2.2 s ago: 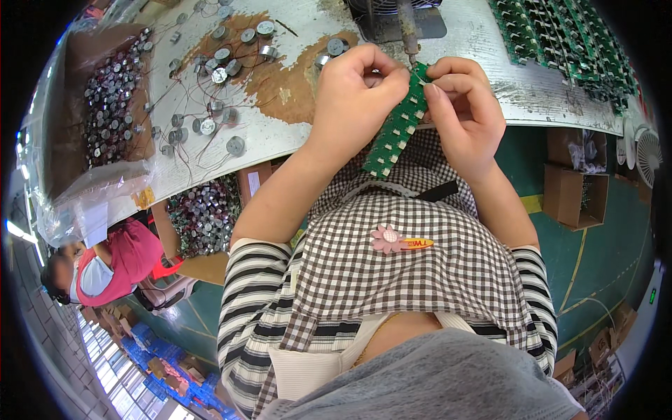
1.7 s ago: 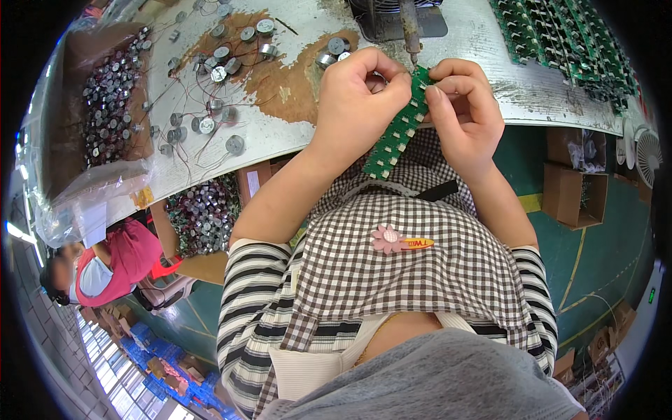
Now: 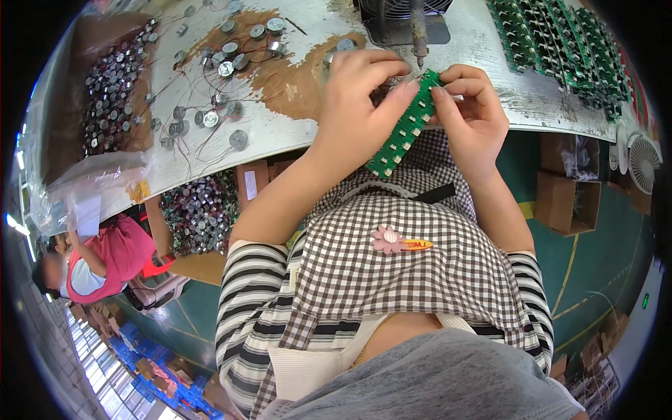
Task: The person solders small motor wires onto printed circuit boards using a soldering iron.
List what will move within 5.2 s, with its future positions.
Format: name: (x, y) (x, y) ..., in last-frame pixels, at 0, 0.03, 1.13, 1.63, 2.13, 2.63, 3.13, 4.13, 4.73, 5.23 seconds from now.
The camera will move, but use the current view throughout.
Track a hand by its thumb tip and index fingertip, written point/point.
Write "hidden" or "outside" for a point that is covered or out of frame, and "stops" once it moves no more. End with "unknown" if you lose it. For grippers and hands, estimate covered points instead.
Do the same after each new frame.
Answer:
green circuit board strip: (405, 125) (405, 124) (392, 128) (402, 123) (405, 123) (406, 123) (408, 123) (360, 93) (322, 83) (282, 92)
bunch of wired silver motors: (340, 50) (340, 50) (340, 50) (340, 50) (340, 50) (340, 50) (340, 50) (369, 147) (344, 128) (341, 120)
left hand: (407, 88)/(403, 71) (408, 85)/(404, 71) (402, 81)/(395, 75) (322, 134)/(338, 113) (362, 149)/(374, 135) (366, 144)/(361, 135) (369, 144)/(369, 136) (340, 95)/(358, 90) (292, 74)/(313, 71) (302, 99)/(318, 86)
right hand: (436, 92)/(444, 87) (435, 92)/(444, 88) (424, 93)/(433, 89) (438, 85)/(445, 82) (441, 84)/(448, 80) (442, 81)/(448, 77) (443, 81)/(449, 75) (359, 123)/(370, 121) (341, 107)/(348, 105) (330, 97)/(340, 93)

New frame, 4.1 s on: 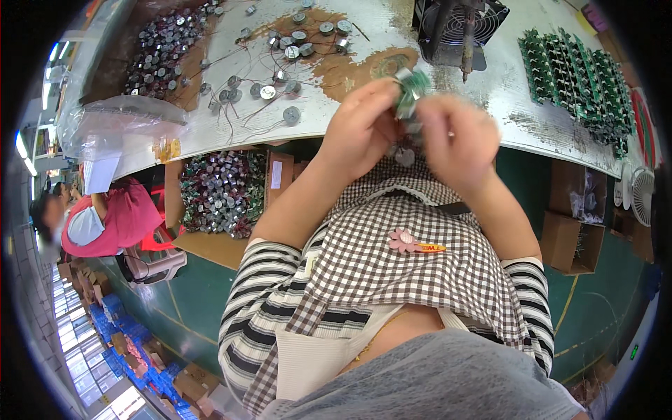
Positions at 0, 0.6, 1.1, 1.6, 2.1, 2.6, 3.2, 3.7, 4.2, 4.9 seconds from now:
green circuit board strip: (411, 90) (381, 77) (348, 75) (373, 93) (273, 160) hidden hidden hidden hidden hidden
green circuit board strip: hidden hidden hidden hidden hidden hidden hidden (568, 116) (453, 97) (465, 107)
bunch of wired silver motors: (405, 145) (385, 125) (385, 117) (391, 149) (279, 198) hidden hidden hidden hidden hidden
left hand: (393, 91)/(407, 90) (356, 65)/(373, 68) (362, 86)/(376, 79) (372, 98)/(392, 98) (268, 178)/(275, 166) (235, 189)/(236, 177) (445, 172)/(449, 171) (460, 150)/(460, 153) (449, 122)/(443, 125) (282, 125)/(276, 113)
right hand: (408, 113)/(417, 112) (395, 96)/(401, 97) (389, 86)/(396, 87) (391, 118)/(399, 115) (388, 129)/(391, 118) (422, 133)/(423, 125) (577, 109)/(594, 108) (554, 117)/(561, 119) (465, 137)/(465, 133) (489, 127)/(484, 127)

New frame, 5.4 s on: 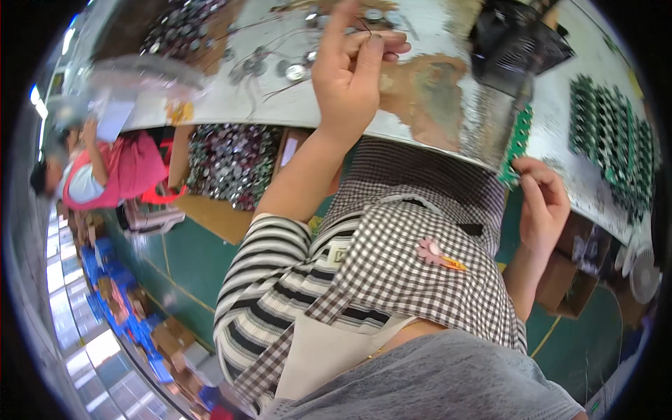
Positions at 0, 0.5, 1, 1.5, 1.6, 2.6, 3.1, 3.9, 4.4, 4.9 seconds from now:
green circuit board strip: (517, 145) (540, 115) (549, 110) (545, 108) (546, 108) (540, 110) (534, 132) (524, 123) stops
small silver wired motor: (381, 127) (450, 163) (454, 163) (454, 161) (454, 159) hidden hidden (442, 74) stops
small silver wired motor: (391, 18) (391, 18) (391, 18) (391, 18) (391, 18) (391, 18) (391, 18) (391, 18) (377, 49) (379, 48)
left hand: (380, 45)/(370, 15) (478, 118)/(477, 124) (499, 124)/(498, 124) (500, 122)/(498, 122) (502, 120)/(499, 121) (503, 119)/(499, 116) (492, 134)/(495, 124) (379, 17)/(376, 16) (385, 22)/(378, 25) outside
right hand: (526, 179)/(529, 177) (512, 144)/(517, 145) (520, 143)/(528, 146) (516, 137)/(526, 141) (517, 136)/(527, 140) (516, 138)/(526, 142) (537, 153)/(535, 150) (520, 141)/(521, 142) (519, 139)/(521, 141) (513, 137)/(516, 140)

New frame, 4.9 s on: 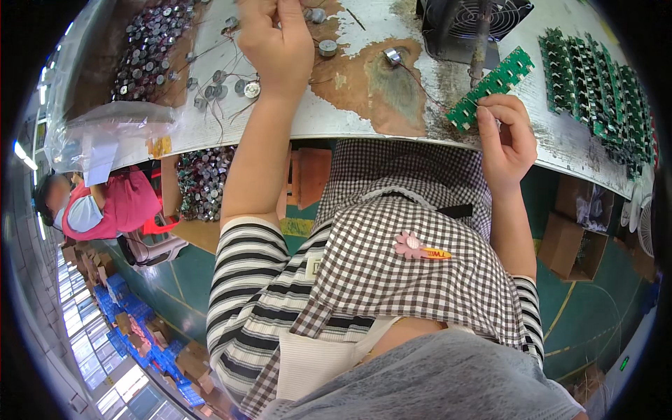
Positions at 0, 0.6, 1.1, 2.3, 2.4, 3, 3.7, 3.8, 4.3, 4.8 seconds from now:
small silver wired motor: hidden (404, 144) hidden (415, 86) (419, 84) hidden hidden hidden (391, 58) (391, 58)
small silver wired motor: (328, 48) (328, 48) (328, 48) (328, 48) (328, 48) (328, 48) (328, 48) (328, 48) (346, 71) (366, 100)
left hand: outside (444, 95)/(442, 95) (455, 98)/(447, 98) (451, 91)/(447, 88) (455, 93)/(450, 89) (459, 90)/(449, 91) (460, 94)/(452, 93) (458, 96)/(450, 96) (383, 40)/(385, 17) (313, 7)/outside
right hand: (483, 110)/(487, 111) (479, 114)/(486, 114) (485, 112)/(493, 113) (484, 112)/(490, 114) (484, 112)/(490, 114) (483, 110)/(491, 112) (483, 107)/(491, 108) (479, 112)/(488, 113) (512, 112)/(511, 110) (492, 107)/(494, 110)

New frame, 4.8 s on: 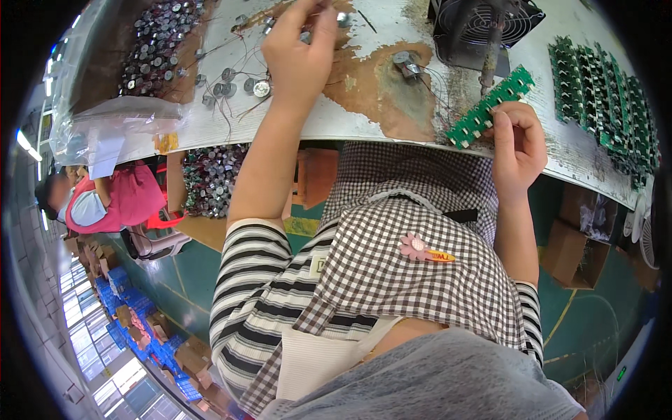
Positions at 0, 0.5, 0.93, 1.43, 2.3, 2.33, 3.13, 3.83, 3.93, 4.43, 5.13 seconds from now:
green circuit board strip: (490, 107) (482, 107) (493, 103) (496, 102) (492, 106) (492, 105) (489, 116) (481, 117) (481, 117) (482, 117) (484, 111)
small silver wired motor: (381, 109) (397, 141) (429, 103) hidden hidden hidden hidden (418, 83) stops
small silver wired motor: hidden hidden (272, 26) (272, 26) (272, 26) (272, 26) (272, 26) (267, 28) (278, 10) (383, 101) (417, 104)
left hand: (322, 11)/outside (424, 84)/(425, 84) (460, 109)/(454, 102) (466, 112)/(463, 103) (468, 106)/(461, 101) (468, 104)/(462, 99) (423, 61)/(421, 44) (269, 35)/(263, 34) (271, 18)/(267, 15) (380, 60)/(383, 53) (466, 108)/(460, 105)
right hand: (500, 116)/(501, 119) (483, 121)/(489, 122) (488, 123)/(497, 124) (492, 119)/(500, 120) (488, 119)/(496, 121) (489, 117)/(497, 119) (512, 119)/(513, 118) (503, 115)/(504, 117) (503, 116)/(504, 117) (500, 119)/(502, 120) (488, 120)/(496, 122)

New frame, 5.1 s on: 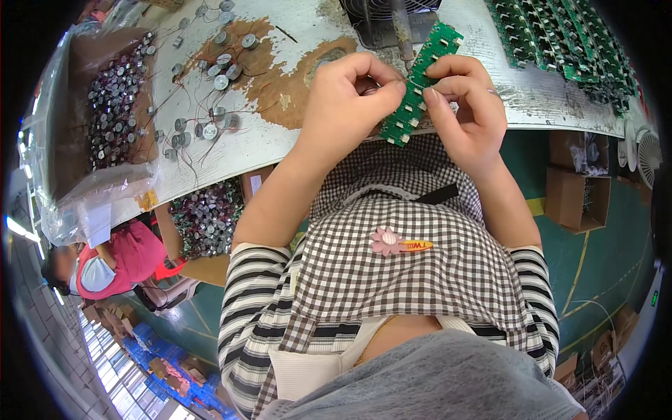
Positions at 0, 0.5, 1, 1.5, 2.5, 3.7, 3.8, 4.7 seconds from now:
green circuit board strip: (421, 84) (423, 87) (419, 89) (415, 87) (415, 100) stops
small silver wired motor: (351, 100) (376, 96) (373, 96) (372, 94) (335, 102) hidden hidden hidden
small silver wired motor: (224, 60) (224, 60) (224, 60) (224, 60) (222, 60) (367, 98) (368, 95) hidden
left hand: (401, 87)/(395, 87) (404, 90)/(401, 91) (402, 82)/(396, 86) (402, 85)/(394, 87) (194, 57)/(199, 56) (399, 86)/(393, 88) (399, 84)/(393, 88) (401, 79)/(394, 85)
right hand: (429, 92)/(437, 91) (429, 93)/(438, 92) (428, 92)/(434, 90) (421, 92)/(431, 89) (438, 80)/(441, 78) (430, 95)/(437, 92) (429, 92)/(437, 89) (428, 86)/(435, 82)

